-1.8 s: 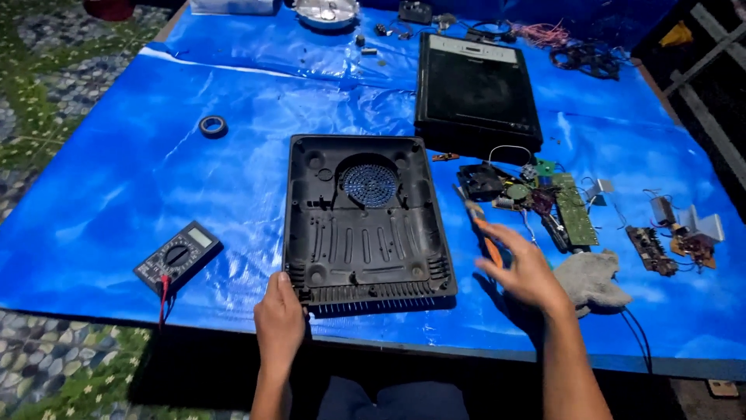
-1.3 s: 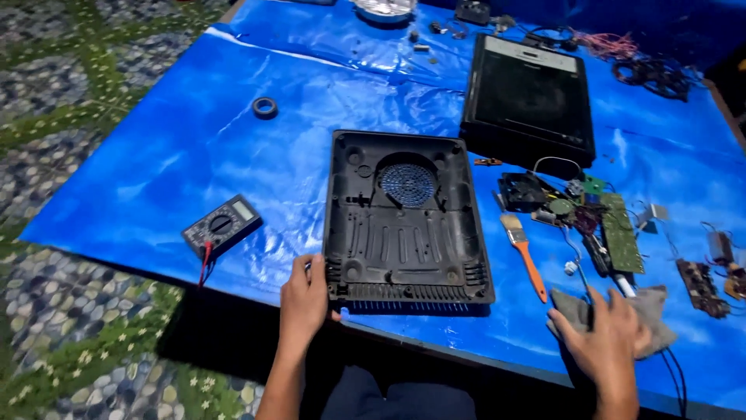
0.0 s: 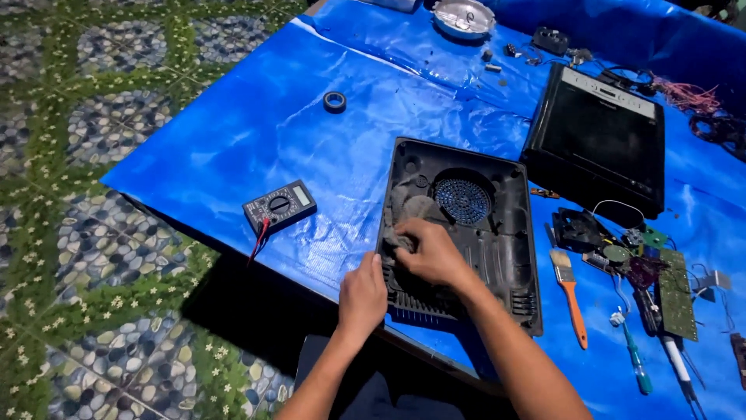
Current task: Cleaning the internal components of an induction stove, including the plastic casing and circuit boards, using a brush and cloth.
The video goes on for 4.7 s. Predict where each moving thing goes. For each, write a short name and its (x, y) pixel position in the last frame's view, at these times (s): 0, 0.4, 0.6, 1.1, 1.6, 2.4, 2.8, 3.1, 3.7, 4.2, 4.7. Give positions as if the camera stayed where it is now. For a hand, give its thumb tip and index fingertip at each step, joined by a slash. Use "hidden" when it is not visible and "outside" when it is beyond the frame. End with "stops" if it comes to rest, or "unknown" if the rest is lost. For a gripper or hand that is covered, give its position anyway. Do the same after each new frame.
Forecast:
black plastic stove casing: (462, 236) (461, 234) (463, 232) (460, 233) (459, 231) (465, 243) (461, 248) (457, 248) (429, 236) stops
gray cleaning cloth: (414, 222) (398, 225) (399, 221) (402, 214) (404, 221) (477, 290) (629, 313) (618, 313) (615, 328) (628, 314) (633, 327)
left hand: (376, 258)/(380, 264) (376, 258)/(379, 260) (380, 258)/(383, 267) (380, 258)/(382, 260) (379, 258)/(383, 265) (391, 264)/(393, 275) (386, 271)/(393, 281) (378, 269)/(383, 281) (363, 263)/(342, 245) (346, 264)/(328, 252) (336, 259)/(331, 257)
right hand: (397, 252)/(395, 233) (397, 239)/(400, 216) (398, 235)/(402, 214) (403, 230)/(400, 208) (404, 241)/(396, 223) (477, 286)/(464, 277) (623, 327)/(664, 320) (565, 337)/(591, 319) (501, 327)/(515, 303) (576, 337)/(584, 316) (638, 359)/(644, 343)

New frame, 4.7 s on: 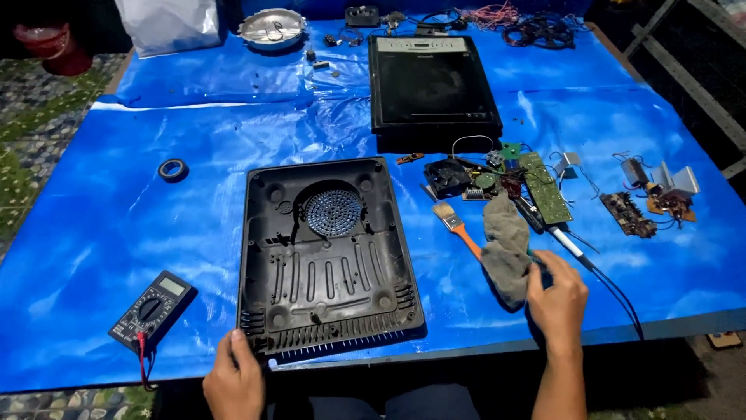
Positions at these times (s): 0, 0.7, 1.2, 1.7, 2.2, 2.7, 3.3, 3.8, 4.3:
gray cleaning cloth: (507, 251) (482, 267) stops
black cooling fan: (446, 177) (446, 177) (445, 172) (436, 216) (370, 308) (354, 322) (350, 347) (339, 209) (330, 212)
left hand: (237, 334)/(238, 331) (217, 346)/(229, 347) (218, 362)/(242, 362) (267, 355)/(265, 334) (384, 314)/(377, 283) (370, 331)/(351, 304) (332, 318)/(338, 357) (218, 322)/(233, 323) (237, 325)/(244, 324)
right hand: (534, 267)/(533, 251) (492, 253)/(502, 219) (431, 183)/(464, 156) (435, 253)/(459, 200) (404, 358)/(409, 282) (479, 244)/(467, 250) (361, 378)/(342, 309) (351, 235)/(345, 192) (347, 230)/(340, 198)

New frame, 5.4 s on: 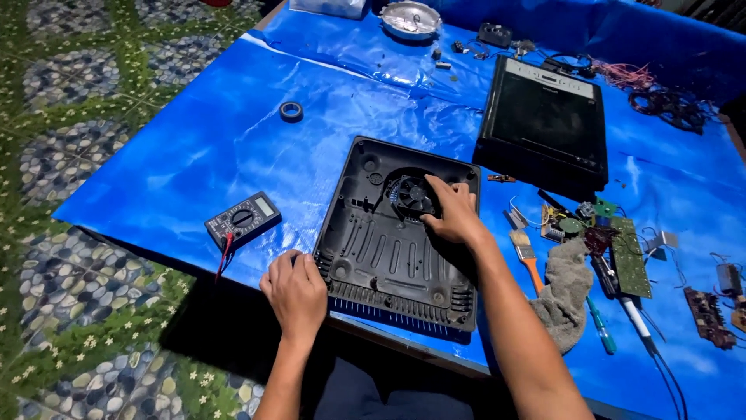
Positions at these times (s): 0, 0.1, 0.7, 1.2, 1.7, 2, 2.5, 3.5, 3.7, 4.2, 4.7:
gray cleaning cloth: (564, 294) (564, 294) (564, 294) (564, 294) (564, 294) (564, 294) (564, 294) (564, 294) (564, 294) (570, 289) (586, 324)
tan and green circuit board: (555, 223) (555, 223) (555, 223) (555, 223) (555, 223) (555, 223) (548, 222) (621, 199) (639, 197) (632, 214) (608, 246)
left hand: (308, 257)/(312, 263) (308, 258)/(313, 265) (306, 263)/(312, 261) (320, 283)/(321, 278) (346, 302)/(348, 308) (343, 298)/(338, 323) (314, 300)/(320, 332) (342, 302)/(351, 334) (359, 303)/(360, 336) (562, 287)/(547, 240) (597, 295)/(585, 303)
right hand: (424, 222)/(428, 181) (425, 220)/(429, 179) (452, 240)/(469, 203) (513, 246)/(525, 219) (600, 243)/(604, 232) (568, 234)/(575, 222) (543, 235)/(548, 227) (649, 221)/(644, 215) (663, 220)/(662, 215) (631, 238)/(636, 229) (633, 266)/(631, 263)

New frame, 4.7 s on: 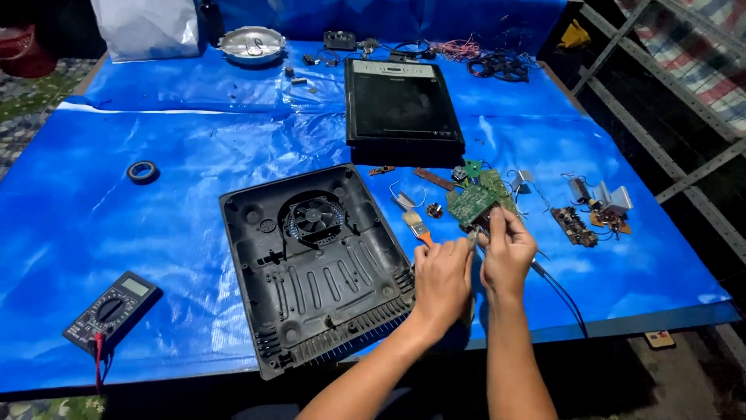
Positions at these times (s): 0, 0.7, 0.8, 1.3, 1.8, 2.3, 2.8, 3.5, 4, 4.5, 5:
black plastic stove casing: (317, 264) (317, 264) (317, 264) (317, 264) (317, 264) (317, 264) (317, 264) (317, 264) (317, 264) (317, 264) (254, 219)
gray cleaning cloth: (472, 278) (468, 286) (469, 268) (472, 285) (441, 286) (471, 263) (471, 263) (459, 271) (428, 276) stops
tan and green circuit board: (472, 203) (486, 194) (496, 191) (395, 240) (341, 246) (293, 273) (313, 285) (347, 289) (339, 290) (326, 309) (312, 328)
left hand: (472, 250)/(466, 260) (466, 264)/(465, 258) (465, 262)/(454, 242) (370, 223)/(409, 242) (309, 243)/(363, 233) (263, 262)/(323, 260) (284, 272)/(340, 276) (315, 275)/(371, 280) (305, 275)/(362, 281) (295, 286)/(353, 304) (277, 312)/(343, 316)
right hand: (494, 212)/(493, 210) (508, 202)/(509, 199) (509, 197)/(512, 193) (400, 272)/(401, 255) (456, 273)/(444, 256) (408, 308)/(415, 270) (360, 300)/(363, 260) (456, 280)/(475, 250) (439, 279)/(450, 250) (375, 315)/(370, 283) (321, 283)/(319, 268)

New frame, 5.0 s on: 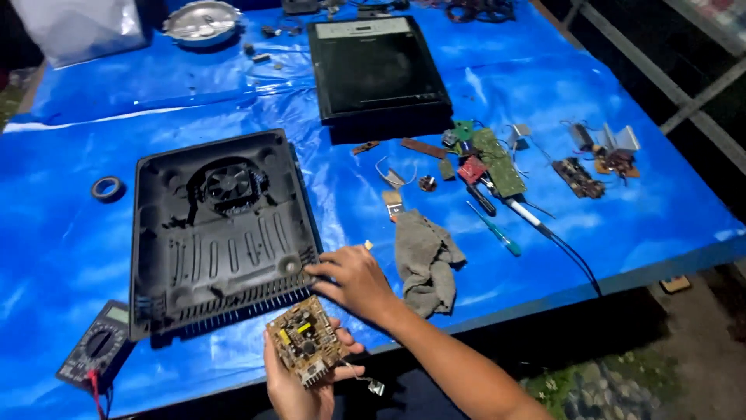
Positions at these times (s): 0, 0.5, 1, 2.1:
black plastic stove casing: (224, 233) (177, 255) stops
tan and green circuit board: (307, 339) (280, 346) (292, 316) (292, 348)
left hand: (267, 328)/(340, 319) (237, 345)/(308, 322) (255, 315)/(303, 291) (251, 344)/(321, 328)
right hand: (313, 286)/(308, 270) (314, 232)/(312, 209) (320, 326)/(311, 310) (347, 316)/(334, 299)

